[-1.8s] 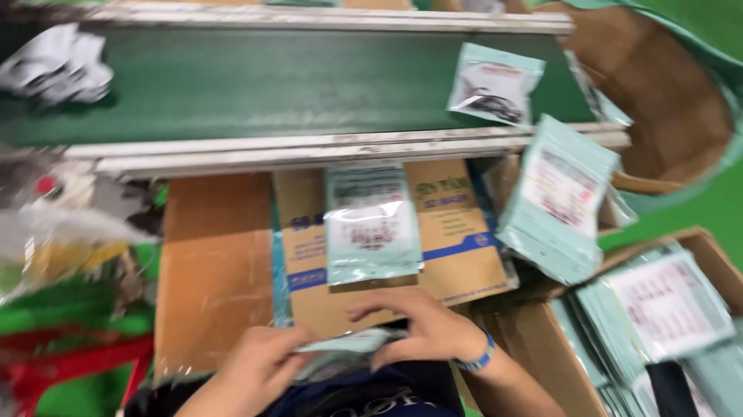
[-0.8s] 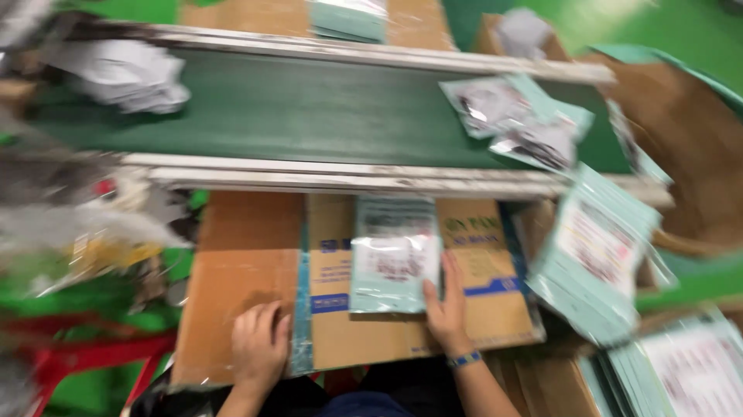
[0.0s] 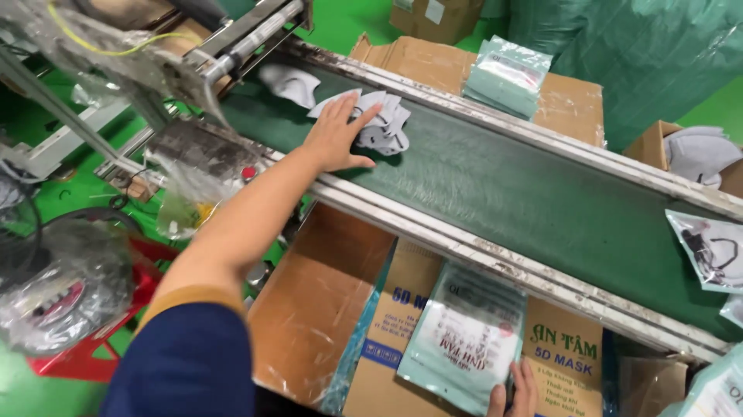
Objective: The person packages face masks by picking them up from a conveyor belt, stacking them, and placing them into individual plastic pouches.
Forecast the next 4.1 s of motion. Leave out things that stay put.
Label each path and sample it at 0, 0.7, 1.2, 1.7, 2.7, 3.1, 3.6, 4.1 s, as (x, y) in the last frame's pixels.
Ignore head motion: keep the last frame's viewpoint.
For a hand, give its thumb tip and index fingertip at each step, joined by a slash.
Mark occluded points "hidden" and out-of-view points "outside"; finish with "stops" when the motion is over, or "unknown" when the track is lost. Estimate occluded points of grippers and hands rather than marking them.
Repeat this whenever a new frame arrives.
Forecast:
stack of grey face masks: (371, 118) (436, 280) (335, 356) (337, 361) outside outside (407, 347) outside
teal plastic mask pouch: (463, 341) (463, 341) (463, 341) (463, 341) (461, 333) (458, 355) (448, 364) outside
left hand: (372, 162)/(374, 105) (420, 247)/(414, 223) (341, 361)/(352, 305) (342, 363)/(344, 323) outside outside (402, 358)/(406, 342) outside
right hand: (501, 384)/(516, 366) (390, 354)/(445, 291) (361, 362)/(381, 329) (354, 374)/(359, 347) (458, 383)/(461, 366) (456, 369)/(442, 360) (397, 381)/(410, 339) outside/(400, 398)

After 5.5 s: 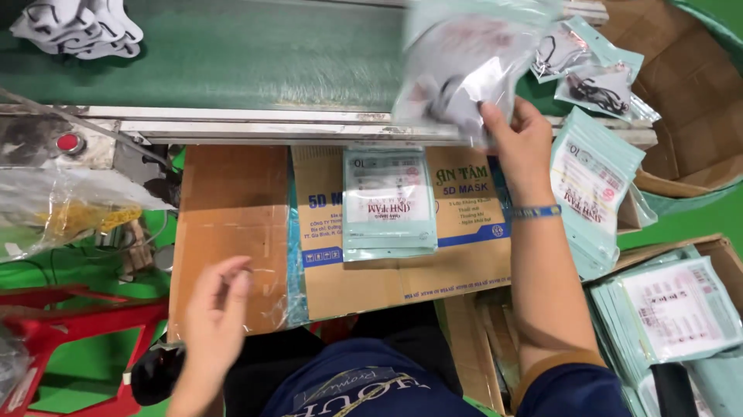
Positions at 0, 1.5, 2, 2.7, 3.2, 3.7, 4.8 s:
stack of grey face masks: (462, 75) (543, 96) stops
teal plastic mask pouch: (467, 64) (538, 97) stops
stack of grey face masks: (81, 27) (81, 27) (178, 18) (230, 236) (135, 371) (190, 321) (237, 326)
left hand: (243, 279)/(245, 263) (273, 256)/(244, 223) (201, 51)/(185, 18) (282, 232)/(254, 190) (249, 328)/(209, 214) (259, 314)/(225, 242) (281, 309)/(269, 279)
right hand: (477, 126)/(477, 123) (429, 244)/(435, 224) (434, 246)/(437, 226) (299, 251)/(300, 209) (298, 277)/(279, 259) (284, 309)/(271, 240) (309, 302)/(297, 282)

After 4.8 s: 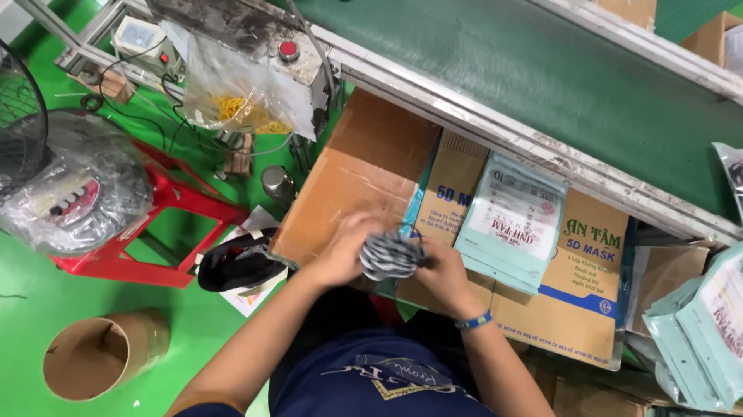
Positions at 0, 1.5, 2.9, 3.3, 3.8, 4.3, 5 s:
stack of grey face masks: (390, 255) (449, 322) (458, 267) (460, 329) (494, 338) (485, 343) (471, 351)
teal plastic mask pouch: (511, 226) (496, 219) (446, 268) (459, 317) (493, 323) (466, 330) (459, 338)
left hand: (383, 262)/(386, 231) (445, 313)/(458, 294) (425, 277)/(440, 268) (435, 303)/(430, 285) (448, 309)/(444, 285) (440, 315)/(442, 305) (401, 325)/(390, 318)
right hand: (408, 268)/(405, 246) (487, 263)/(489, 250) (417, 303)/(417, 264) (459, 298)/(458, 292) (520, 303)/(518, 296) (492, 321)/(482, 308) (503, 325)/(497, 311)

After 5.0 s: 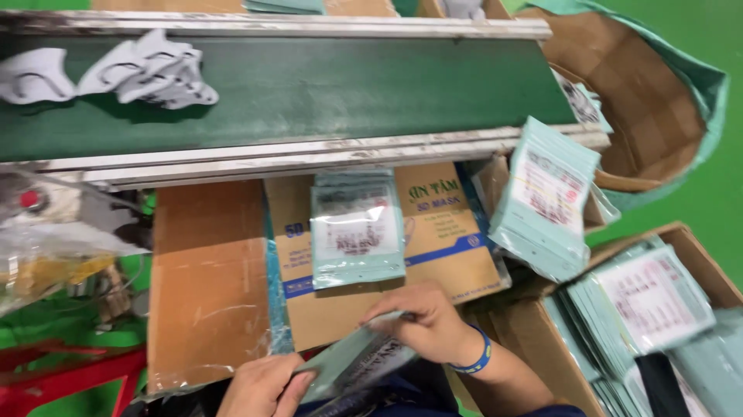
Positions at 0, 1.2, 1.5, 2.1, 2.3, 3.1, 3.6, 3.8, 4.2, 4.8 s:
stack of grey face masks: (374, 365) (459, 117) stops
teal plastic mask pouch: (355, 361) (477, 105) stops
stack of grey face masks: (153, 73) (162, 57) (310, 137) (251, 293) (259, 291) (281, 314) (340, 337) (369, 347) (371, 342) (321, 268)
teal plastic mask pouch: (358, 236) (358, 236) (358, 236) (358, 236) (358, 236) (358, 236) (355, 230) (353, 231) (361, 238) (356, 254)
left hand: (308, 377)/(296, 377) (201, 70)/(202, 59) (307, 149)/(284, 107) (268, 317)/(251, 267) (273, 323)/(241, 262) (280, 373)/(258, 292) (319, 344)/(323, 281) (355, 340)/(352, 328) (349, 340)/(354, 323) (311, 276)/(310, 262)
right hand: (382, 328)/(370, 320) (426, 203)/(424, 192) (300, 215)/(321, 140) (293, 329)/(275, 249) (283, 311)/(277, 269) (301, 332)/(293, 309) (374, 284)/(366, 267) (372, 274)/(364, 261) (367, 256)/(352, 249) (319, 298)/(312, 258)

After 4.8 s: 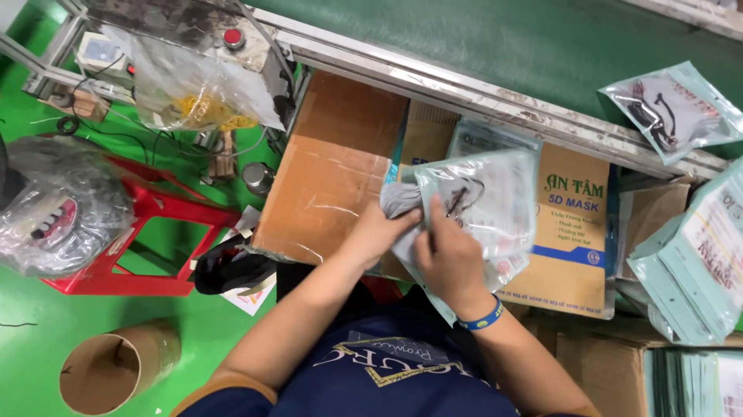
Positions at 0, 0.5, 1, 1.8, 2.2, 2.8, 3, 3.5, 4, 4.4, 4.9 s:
stack of grey face masks: (427, 211) (441, 273) (454, 276) (702, 71) stops
teal plastic mask pouch: (478, 208) (449, 264) (458, 264) (703, 71) stops
teal plastic mask pouch: (493, 276) (477, 222) (477, 222) (466, 259) (482, 196) (491, 188) (491, 188) (491, 188) (491, 188) (491, 188) (479, 191)
stack of grey face masks: hidden hidden hidden hidden outside outside outside (441, 188) (372, 230) (397, 229) (350, 229)
left hand: (418, 214)/(420, 201) (441, 299)/(449, 256) (435, 245)/(439, 231) (429, 257)/(420, 228) (452, 196)/(433, 173) outside outside (411, 182)/(398, 105) (374, 258)/(368, 195) (381, 248)/(375, 206) (364, 244)/(367, 211)
right hand: (423, 235)/(434, 196) (412, 296)/(401, 267) (469, 241)/(467, 235) (527, 241)/(566, 227) (546, 207)/(571, 191) (530, 232)/(536, 224) (515, 205)/(520, 191) (446, 206)/(450, 183) (378, 253)/(382, 209) (395, 248)/(394, 225) (472, 233)/(469, 219)

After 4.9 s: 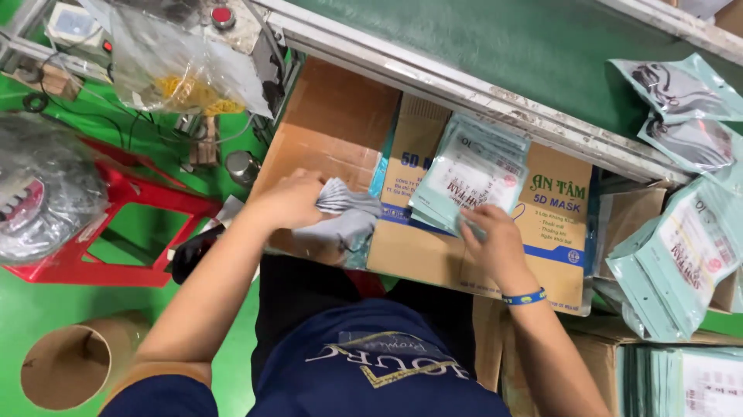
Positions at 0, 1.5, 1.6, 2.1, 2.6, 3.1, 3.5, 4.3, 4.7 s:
teal plastic mask pouch: (468, 185) (467, 197) (472, 198) (442, 258) (451, 270) (465, 261) (715, 41) outside outside
stack of grey face masks: (340, 218) (429, 203) (434, 198) (442, 264) (449, 284) (473, 275) (727, 36) outside outside
left hand: (353, 234)/(356, 201) (417, 212)/(427, 199) (416, 216)/(427, 207) (429, 258)/(451, 259) (432, 256)/(429, 240) (395, 240)/(397, 230) (350, 204)/(350, 195) (345, 216)/(339, 217) (392, 99)/(377, 34)
right hand: (459, 227)/(456, 214) (427, 226)/(437, 189) (428, 232)/(434, 195) (413, 297)/(397, 268) (459, 250)/(456, 241) (470, 268)/(468, 242) (646, 98)/(723, 76) (484, 239)/(504, 225) (483, 242)/(500, 229)

